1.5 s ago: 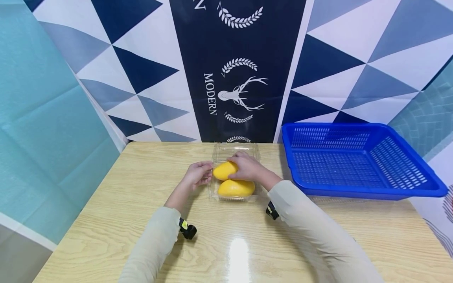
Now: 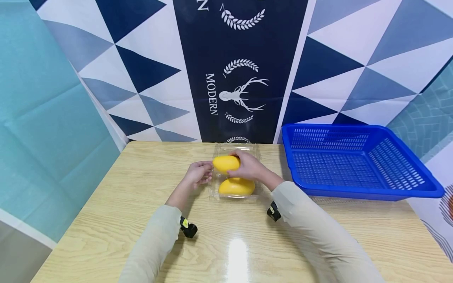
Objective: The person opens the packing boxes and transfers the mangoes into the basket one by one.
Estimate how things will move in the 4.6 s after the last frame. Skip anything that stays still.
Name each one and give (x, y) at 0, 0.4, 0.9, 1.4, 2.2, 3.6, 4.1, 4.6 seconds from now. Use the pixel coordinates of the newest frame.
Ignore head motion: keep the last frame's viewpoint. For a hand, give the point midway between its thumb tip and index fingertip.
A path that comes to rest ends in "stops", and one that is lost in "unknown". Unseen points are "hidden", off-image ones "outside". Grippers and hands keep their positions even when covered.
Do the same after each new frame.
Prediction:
yellow mango: (229, 165) (231, 161) (233, 160) (234, 159) (236, 157) (244, 152) (246, 150) (249, 149)
right hand: (235, 163) (236, 158) (239, 155) (240, 153) (243, 149) (252, 144) (254, 143) (259, 142)

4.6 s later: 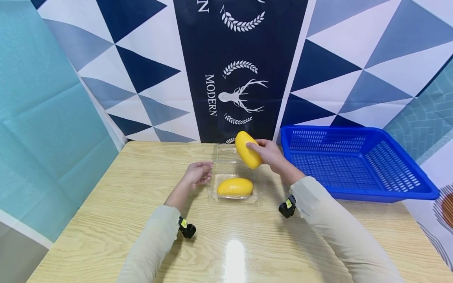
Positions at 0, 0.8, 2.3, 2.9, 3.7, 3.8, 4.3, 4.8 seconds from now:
yellow mango: (248, 150) (249, 150) (258, 148) (262, 146) (269, 145) (270, 144) (273, 143) (279, 143)
right hand: (257, 143) (259, 143) (267, 140) (271, 139) (280, 136) (280, 135) (284, 134) (290, 134)

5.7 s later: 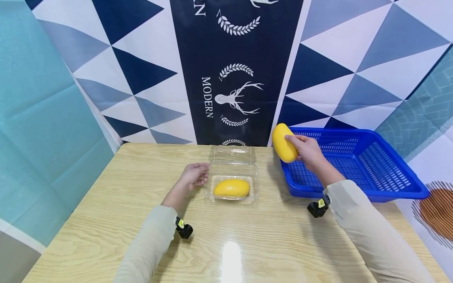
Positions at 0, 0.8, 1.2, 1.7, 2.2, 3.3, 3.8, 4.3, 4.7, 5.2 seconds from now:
yellow mango: (285, 143) (292, 143) (294, 145) (297, 145) (301, 146) (311, 148) (314, 148) (315, 150) (317, 150) (322, 152)
right hand: (295, 135) (303, 136) (305, 136) (308, 137) (312, 138) (323, 141) (326, 141) (327, 143) (328, 144) (333, 145)

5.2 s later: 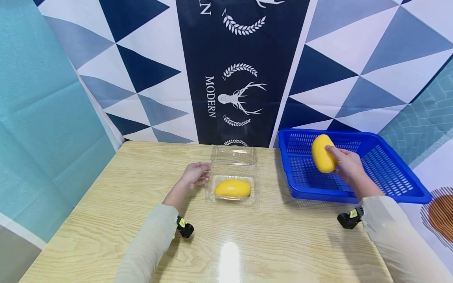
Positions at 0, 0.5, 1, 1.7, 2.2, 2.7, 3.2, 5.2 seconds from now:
yellow mango: (324, 154) (326, 155) (326, 157) (326, 161) (326, 161) (324, 161) (323, 163) (321, 172)

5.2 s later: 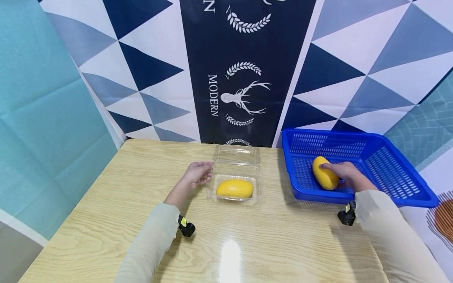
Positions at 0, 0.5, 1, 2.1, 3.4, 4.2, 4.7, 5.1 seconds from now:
yellow mango: (325, 173) (326, 173) (322, 173) hidden (310, 179) stops

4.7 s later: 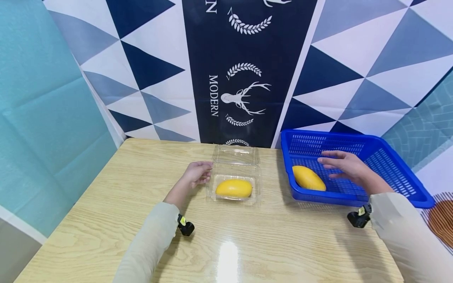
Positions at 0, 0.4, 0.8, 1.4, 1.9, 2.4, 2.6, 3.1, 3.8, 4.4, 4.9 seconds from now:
right hand: (328, 155) (325, 153) (322, 152) (318, 149) (313, 148) (305, 147) (303, 146) (299, 146) (294, 147) (287, 149) (285, 150)

